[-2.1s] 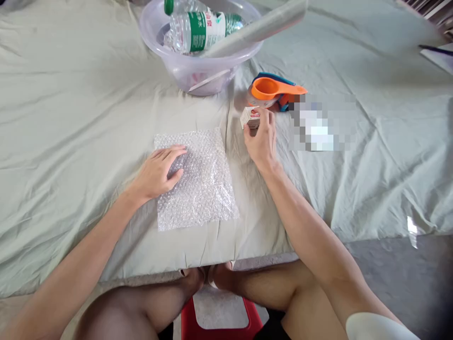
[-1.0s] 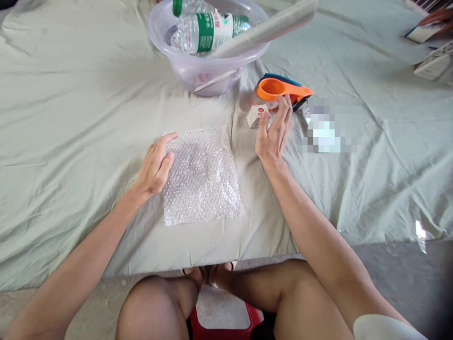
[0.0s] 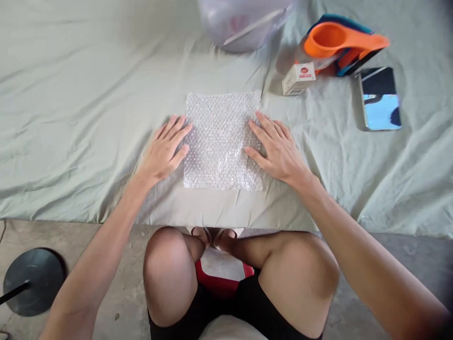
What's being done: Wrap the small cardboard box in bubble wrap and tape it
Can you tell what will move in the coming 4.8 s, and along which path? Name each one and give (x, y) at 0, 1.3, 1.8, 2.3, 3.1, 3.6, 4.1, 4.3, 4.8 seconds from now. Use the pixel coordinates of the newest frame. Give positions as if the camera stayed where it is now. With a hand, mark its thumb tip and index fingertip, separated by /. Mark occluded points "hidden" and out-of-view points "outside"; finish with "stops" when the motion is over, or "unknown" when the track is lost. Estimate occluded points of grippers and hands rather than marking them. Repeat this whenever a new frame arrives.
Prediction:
small white and red cardboard box: (299, 78) (299, 78) (299, 78) (301, 84) (225, 134) (225, 131) (225, 131) (225, 129) (226, 126)
left hand: (186, 145)/(192, 124) (189, 145)/(191, 120) (197, 113)/(207, 104) (191, 119)/(205, 109) (194, 119)/(204, 114) (193, 119)/(205, 111) (193, 120)/(204, 112) (193, 121)/(204, 113) (191, 108)/(189, 105)
right hand: (243, 148)/(244, 121) (252, 143)/(249, 117) (295, 84)/(309, 47) (282, 86)/(299, 69) (222, 143)/(213, 126) (237, 139)/(259, 73) (223, 142)/(219, 115) (225, 141)/(219, 115) (259, 106)/(261, 104)

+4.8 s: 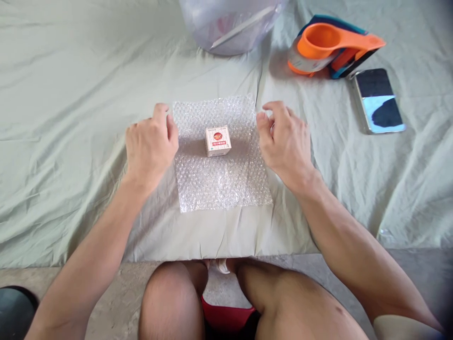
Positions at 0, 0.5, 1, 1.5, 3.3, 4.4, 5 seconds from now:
left hand: (176, 119)/(174, 115) (203, 132)/(185, 97) (202, 129)/(184, 106) (203, 125)/(200, 115) unknown
right hand: (254, 114)/(254, 111) (240, 131)/(258, 105) (239, 125)/(237, 120) (223, 143)/(216, 137) (218, 143)/(237, 130) (222, 143)/(221, 130) (230, 148)/(219, 145)

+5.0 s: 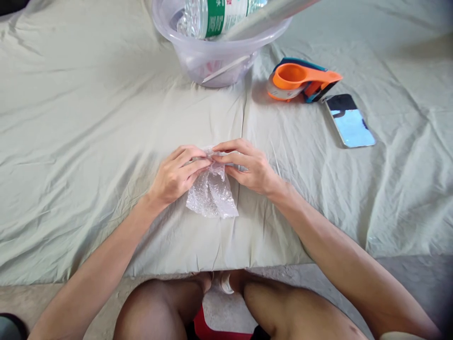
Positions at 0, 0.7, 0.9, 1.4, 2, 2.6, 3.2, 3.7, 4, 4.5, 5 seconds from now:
clear bubble wrap sheet: (212, 179) (210, 178) (215, 175) (211, 167) (212, 166) (213, 167) (218, 168) (217, 167) (217, 167) (212, 169) (211, 165)
left hand: (204, 164)/(213, 164) (204, 171)/(210, 166) (208, 169)/(204, 170) (209, 159)/(204, 165) (208, 156)/(207, 158) (203, 163)/(213, 153) (217, 179)/(227, 158) (212, 171)/(219, 152) (213, 176)/(219, 150) (199, 164)/(206, 144) (211, 174)/(207, 137)
right hand: (220, 165)/(210, 163) (219, 169)/(210, 164) (217, 168)/(212, 168) (217, 187)/(215, 170) (214, 161)/(218, 153) (215, 156)/(218, 161) (222, 155)/(217, 154) (217, 169)/(212, 155) (214, 172)/(214, 161) (211, 181)/(211, 162) (218, 174)/(206, 166)

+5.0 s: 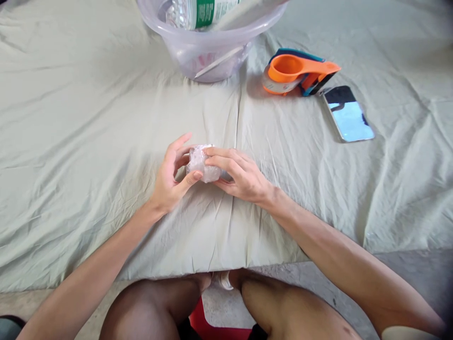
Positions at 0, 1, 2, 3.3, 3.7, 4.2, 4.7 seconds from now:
clear bubble wrap sheet: (203, 163) (203, 168) (201, 176) stops
strip of clear tape: hidden hidden hidden (366, 260) (366, 257) (391, 254) (380, 248)
left hand: (203, 173)/(198, 134) (212, 175)/(200, 169) (204, 180)/(195, 176) (210, 182)/(193, 177) (207, 180)/(194, 176) (205, 181)/(194, 176) (211, 181)/(193, 176)
right hand: (211, 172)/(198, 165) (225, 154)/(205, 163) outside (368, 273)/(354, 273) (385, 271)/(380, 275) (391, 266)/(392, 269) (382, 262)/(384, 273)

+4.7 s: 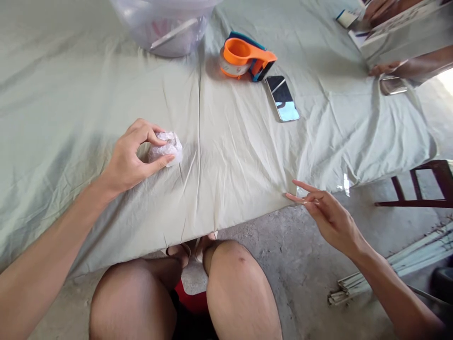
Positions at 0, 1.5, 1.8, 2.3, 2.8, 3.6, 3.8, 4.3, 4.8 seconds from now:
clear bubble wrap sheet: (165, 150) (163, 147) (159, 147) (155, 148) (159, 145) (161, 144) (164, 145) (165, 144) (163, 149)
strip of clear tape: (302, 193) (173, 107) (162, 132) (155, 138) (159, 139) (162, 142) (165, 144) (165, 144) hidden
left hand: (177, 153)/(158, 150) (174, 150)/(162, 136) (175, 152)/(161, 123) (174, 153)/(160, 117) (175, 153)/(168, 132) (170, 148)/(172, 139) (171, 150)/(174, 140) (173, 157)/(169, 144) (174, 156)/(170, 141)
right hand: (302, 201)/(304, 209) (180, 108)/(174, 112) (174, 135)/(162, 139) (171, 143)/(157, 145) (174, 146)/(159, 149) (177, 156)/(159, 151) (179, 157)/(159, 153) (187, 169)/(162, 157) (197, 105)/(175, 114)

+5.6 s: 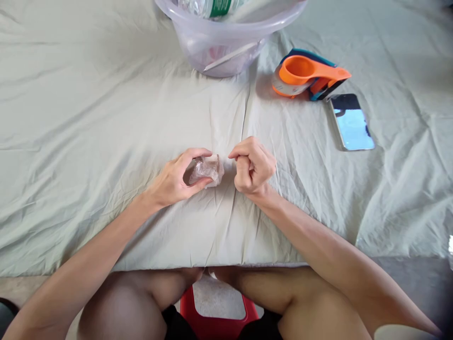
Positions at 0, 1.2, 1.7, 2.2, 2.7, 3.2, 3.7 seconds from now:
clear bubble wrap sheet: (206, 171) (208, 167) (210, 170) (210, 170) (181, 145) (213, 168) (217, 160)
left hand: (211, 179)/(210, 154) (212, 186)/(211, 135) (219, 191)/(223, 146) (148, 126)/(148, 118) (192, 148)/(174, 128) (222, 179)/(217, 147) (226, 184)/(208, 130)
right hand: (246, 152)/(231, 164) (249, 148)/(236, 158) (262, 130)/(255, 147) (268, 120)/(259, 132) (266, 125)/(257, 133) (260, 129)/(251, 140) (210, 177)/(212, 137)

